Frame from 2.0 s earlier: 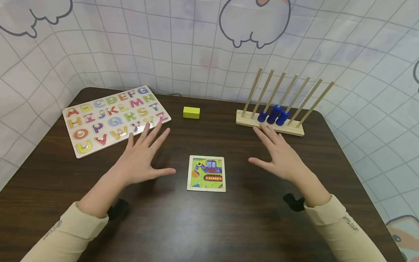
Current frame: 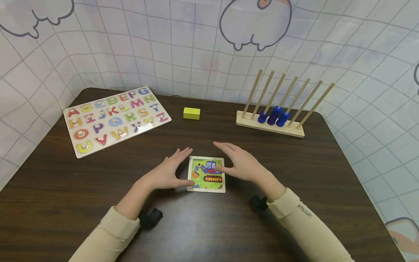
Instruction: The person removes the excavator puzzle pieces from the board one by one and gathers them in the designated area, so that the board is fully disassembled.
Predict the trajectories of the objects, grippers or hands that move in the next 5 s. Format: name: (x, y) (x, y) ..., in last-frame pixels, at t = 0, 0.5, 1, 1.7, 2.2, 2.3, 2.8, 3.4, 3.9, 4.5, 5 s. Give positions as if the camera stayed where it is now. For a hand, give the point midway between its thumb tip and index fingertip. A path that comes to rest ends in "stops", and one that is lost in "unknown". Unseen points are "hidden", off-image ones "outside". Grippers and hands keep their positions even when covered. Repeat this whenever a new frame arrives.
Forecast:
right hand: (214, 155) (205, 157) (200, 160) (197, 163) (196, 164) (196, 164) (196, 165) stops

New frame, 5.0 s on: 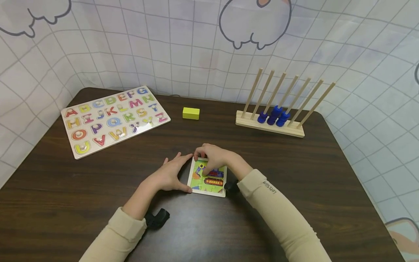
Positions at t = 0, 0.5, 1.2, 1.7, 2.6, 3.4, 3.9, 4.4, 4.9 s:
green corner puzzle piece with excavator arm joint: (200, 165) (200, 165) (200, 165) (200, 165) (198, 165) (198, 164) (200, 163) (203, 163) (210, 164)
right hand: (199, 167) (197, 166) (197, 168) (197, 167) (197, 163) (196, 162) (200, 162) (203, 162) (210, 162)

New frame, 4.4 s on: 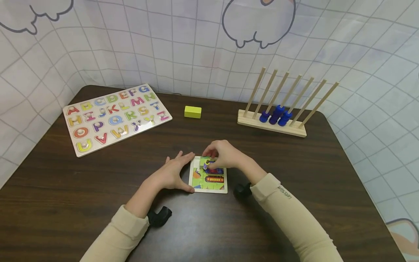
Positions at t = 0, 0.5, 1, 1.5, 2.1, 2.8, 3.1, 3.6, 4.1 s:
green corner puzzle piece with excavator arm joint: (205, 162) (212, 163) (226, 161) (237, 160) (245, 162) (249, 159) stops
right hand: (205, 161) (212, 162) (225, 160) (236, 159) (243, 160) (247, 157) stops

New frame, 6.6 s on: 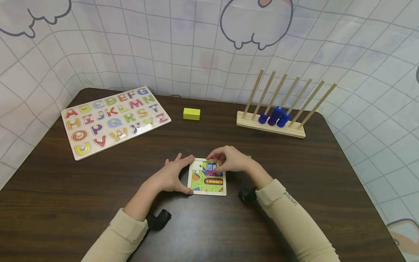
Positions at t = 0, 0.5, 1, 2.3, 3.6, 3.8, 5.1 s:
puzzle piece with blue excavator cab: (208, 167) (208, 167) (208, 167) (208, 166) (208, 165) (208, 165) (222, 160)
right hand: (210, 165) (206, 166) (205, 169) (205, 169) (206, 166) (206, 166) (220, 159)

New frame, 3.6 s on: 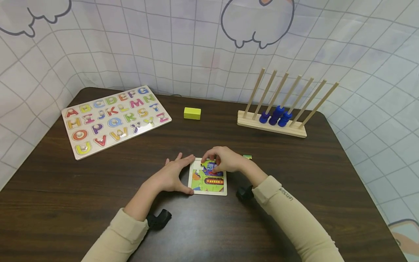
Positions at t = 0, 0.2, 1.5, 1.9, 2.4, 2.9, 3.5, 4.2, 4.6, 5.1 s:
puzzle piece with blue excavator cab: (208, 164) (209, 165) (223, 159) (237, 158) (250, 160) (260, 161) stops
right hand: (206, 166) (207, 166) (221, 159) (234, 157) (248, 159) (257, 159) stops

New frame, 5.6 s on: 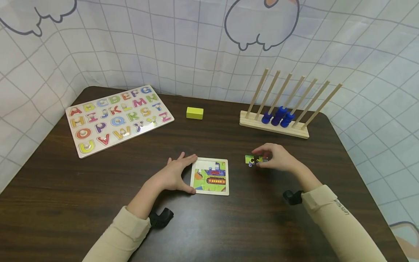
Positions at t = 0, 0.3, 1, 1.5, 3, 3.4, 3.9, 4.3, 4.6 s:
right hand: (253, 157) (245, 158) (224, 162) (219, 164) (218, 169) (218, 169) (218, 168) stops

